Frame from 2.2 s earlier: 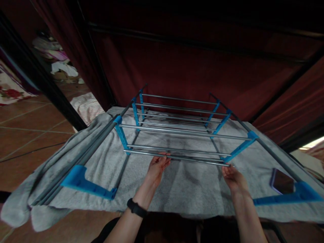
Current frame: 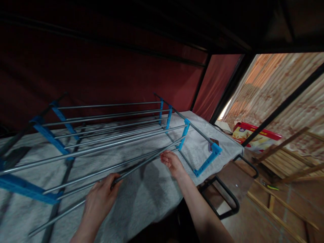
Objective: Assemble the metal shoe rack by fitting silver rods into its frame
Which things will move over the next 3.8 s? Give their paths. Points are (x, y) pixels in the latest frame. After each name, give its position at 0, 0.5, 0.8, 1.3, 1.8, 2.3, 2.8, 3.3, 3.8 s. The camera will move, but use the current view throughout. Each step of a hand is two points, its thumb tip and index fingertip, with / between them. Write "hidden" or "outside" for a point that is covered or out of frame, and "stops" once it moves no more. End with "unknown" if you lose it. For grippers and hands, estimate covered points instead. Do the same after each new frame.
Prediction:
silver metal rod: (124, 175) (125, 176) (125, 177) (140, 133) (91, 158) (116, 174) (128, 175) (142, 169) (138, 172)
left hand: (119, 180)/(119, 179) (119, 181)/(120, 179) (121, 182)/(121, 179) (121, 173)/(118, 172) (125, 165)/(126, 163) (131, 164)/(132, 165) (132, 169)/(129, 171) (92, 184)/(86, 186) (73, 194)/(55, 201)
right hand: (163, 154)/(165, 152) (176, 144)/(177, 145) (176, 144)/(176, 144) (159, 156)/(155, 151) (146, 181)/(142, 176) (177, 154)/(176, 150) (179, 148)/(181, 147) (189, 153)/(187, 149) (187, 153)/(188, 149)

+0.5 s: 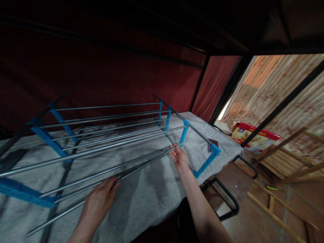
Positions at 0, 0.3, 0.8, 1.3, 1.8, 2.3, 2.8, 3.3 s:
silver metal rod: (124, 178) (124, 179) (139, 135) (90, 160) (115, 176) (127, 177) (142, 171) (138, 173)
left hand: (118, 183)/(119, 181) (120, 184)/(120, 181) (120, 175)/(117, 174) (124, 167)/(124, 165) (130, 166)/(131, 167) (131, 171)/(128, 173) (90, 186)/(84, 188) (71, 197)/(53, 204)
right hand: (175, 145)/(176, 146) (175, 145)/(175, 145) (158, 157)/(154, 153) (146, 183)/(141, 177) (176, 155)/(175, 151) (178, 149)/(180, 148) (188, 154)/(186, 150) (187, 154)/(187, 150)

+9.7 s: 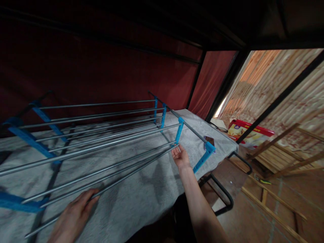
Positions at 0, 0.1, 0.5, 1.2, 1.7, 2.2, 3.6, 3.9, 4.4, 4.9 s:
silver metal rod: (122, 180) (122, 179) (122, 182) (128, 176) (126, 178) (126, 177) (129, 175) (124, 183) (125, 182) (133, 180)
right hand: (178, 146)/(178, 145) (178, 147)/(179, 145) (180, 148)/(181, 146) (181, 144)/(182, 143) (180, 145)/(180, 143) (179, 143)/(180, 142) (179, 142)/(178, 141) (180, 145)/(175, 144) (168, 155)/(161, 156) (167, 157)/(161, 160)

